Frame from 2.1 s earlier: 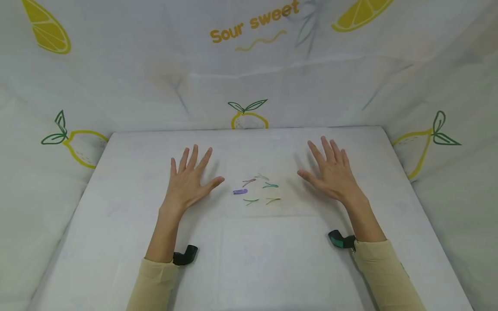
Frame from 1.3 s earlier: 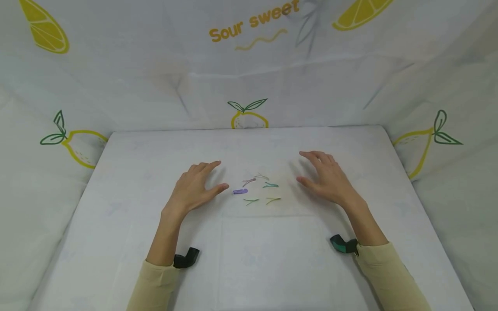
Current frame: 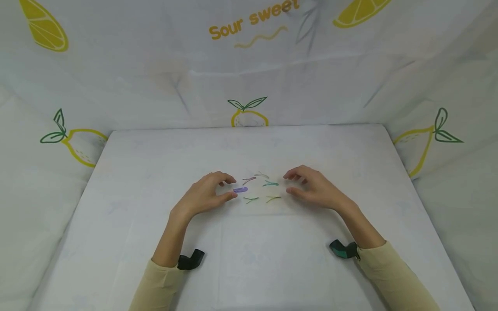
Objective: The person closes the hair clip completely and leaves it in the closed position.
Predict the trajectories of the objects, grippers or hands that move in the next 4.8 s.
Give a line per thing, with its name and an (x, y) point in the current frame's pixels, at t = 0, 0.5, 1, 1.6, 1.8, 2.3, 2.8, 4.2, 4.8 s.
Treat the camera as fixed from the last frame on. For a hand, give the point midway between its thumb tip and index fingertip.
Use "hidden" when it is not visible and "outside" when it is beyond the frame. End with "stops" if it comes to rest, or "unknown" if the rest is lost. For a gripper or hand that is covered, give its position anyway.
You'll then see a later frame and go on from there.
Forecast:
left hand: (241, 190) (245, 193) (251, 195) (260, 199) (263, 200) (266, 200) (267, 198) (274, 202) (277, 204)
right hand: (293, 186) (289, 191) (287, 196) stops

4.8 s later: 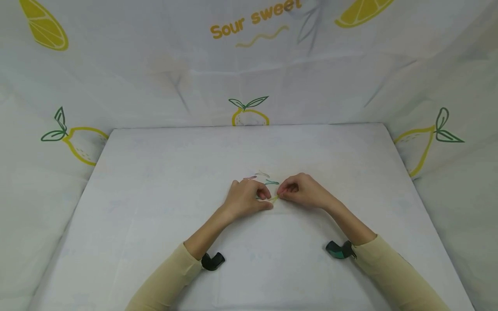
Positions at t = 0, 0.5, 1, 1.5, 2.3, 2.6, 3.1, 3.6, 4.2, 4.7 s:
yellow snap hair clip: (275, 199) (276, 193) (274, 189) (273, 184) (274, 186) (273, 187) stops
left hand: (277, 204) (277, 200) (276, 195) (273, 189) (273, 189) (272, 190) (273, 191) stops
right hand: (287, 196) (288, 190) (287, 188) (286, 185) (285, 188) (286, 189) (286, 191) stops

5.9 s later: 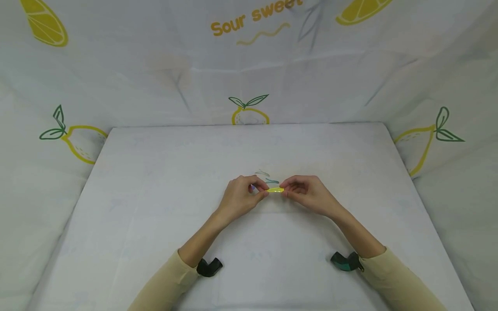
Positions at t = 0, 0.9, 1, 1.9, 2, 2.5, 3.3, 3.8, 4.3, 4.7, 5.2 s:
left hand: (274, 193) (272, 195) (272, 195) (272, 196) (272, 197) (272, 198) (272, 198) (271, 198) (270, 198) (269, 198) (264, 199)
right hand: (289, 193) (289, 195) (289, 195) (287, 197) (287, 197) (287, 198) (288, 198) (288, 197) (285, 195) (281, 195) (274, 195)

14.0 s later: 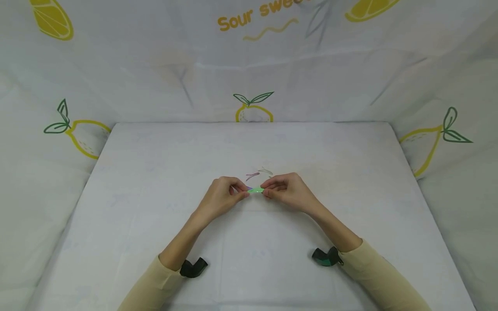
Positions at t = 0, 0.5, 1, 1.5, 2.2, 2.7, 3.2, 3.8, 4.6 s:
left hand: (254, 195) (253, 196) (251, 196) (251, 197) (250, 198) (251, 198) (251, 198) (254, 195) (265, 184)
right hand: (269, 193) (268, 195) (266, 195) (265, 196) (265, 195) (265, 195) (266, 194) (275, 185) (287, 179)

